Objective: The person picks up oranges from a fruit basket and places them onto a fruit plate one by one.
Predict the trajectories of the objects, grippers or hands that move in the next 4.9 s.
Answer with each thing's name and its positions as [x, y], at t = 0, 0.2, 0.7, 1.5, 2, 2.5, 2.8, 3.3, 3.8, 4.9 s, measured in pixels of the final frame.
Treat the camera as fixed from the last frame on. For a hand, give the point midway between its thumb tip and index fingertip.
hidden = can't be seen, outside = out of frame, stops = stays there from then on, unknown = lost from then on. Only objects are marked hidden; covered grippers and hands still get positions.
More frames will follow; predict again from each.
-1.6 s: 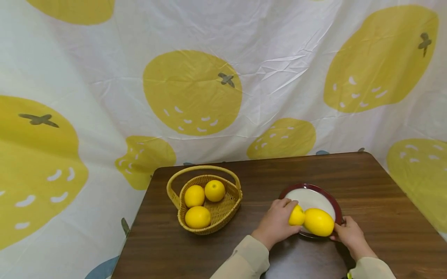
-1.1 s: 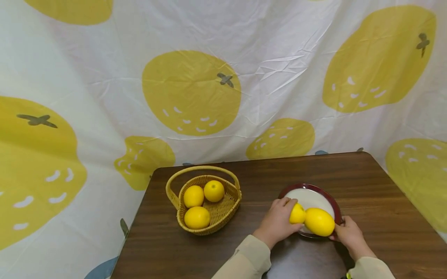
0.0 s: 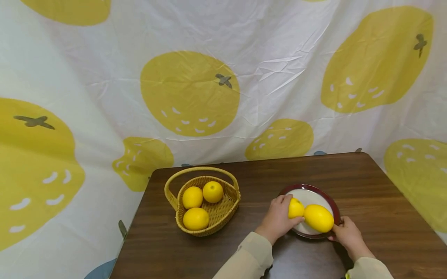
left hand: [289, 201] [289, 200] [290, 198] [291, 195] [291, 197] [291, 198] [289, 200] [282, 203] [279, 209] [275, 211]

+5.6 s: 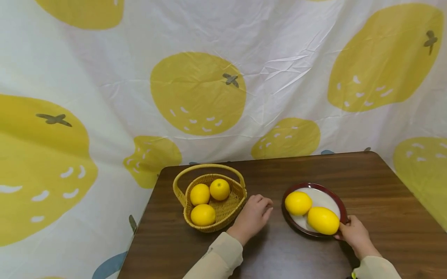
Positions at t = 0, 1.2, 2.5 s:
left hand: [265, 202] [246, 194] [226, 183]

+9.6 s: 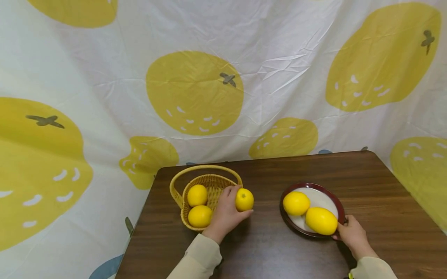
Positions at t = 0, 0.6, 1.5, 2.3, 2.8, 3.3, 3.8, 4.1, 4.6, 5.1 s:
round yellow orange: [296, 203] [296, 203] [296, 203] [296, 203] [296, 203] [298, 201] [297, 198] [298, 197] [299, 194] [299, 192]
yellow orange with a stem dot: [244, 200] [252, 202] [264, 206] [276, 209] [280, 210] [283, 209] [286, 208] [287, 207] [289, 205] [290, 202]
left hand: [242, 194] [250, 196] [261, 200] [273, 203] [278, 203] [281, 204] [282, 202] [283, 203] [285, 200] [286, 197]

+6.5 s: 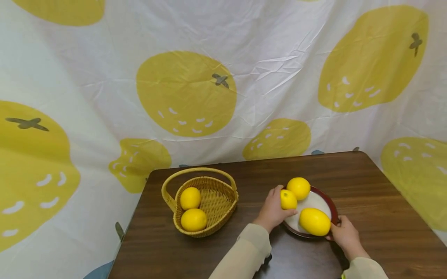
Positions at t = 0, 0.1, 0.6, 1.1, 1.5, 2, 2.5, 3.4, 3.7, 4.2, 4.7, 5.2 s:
yellow orange with a stem dot: [288, 200] [288, 200] [288, 201] [288, 203] [288, 204] [288, 208] stops
left hand: [282, 194] [282, 194] [282, 196] [281, 197] [279, 197] [277, 199] [275, 200] [271, 202] [265, 203] [258, 205] [254, 206] [251, 206]

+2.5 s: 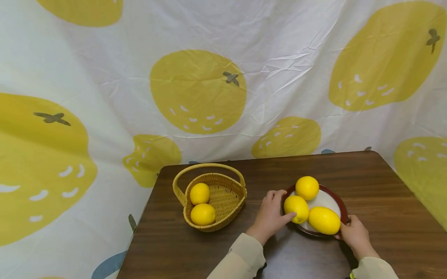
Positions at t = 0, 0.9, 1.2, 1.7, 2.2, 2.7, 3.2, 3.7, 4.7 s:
left hand: [284, 198] [279, 200] [273, 201] [266, 202] [262, 203] [259, 203] [257, 204] [249, 201] [235, 199]

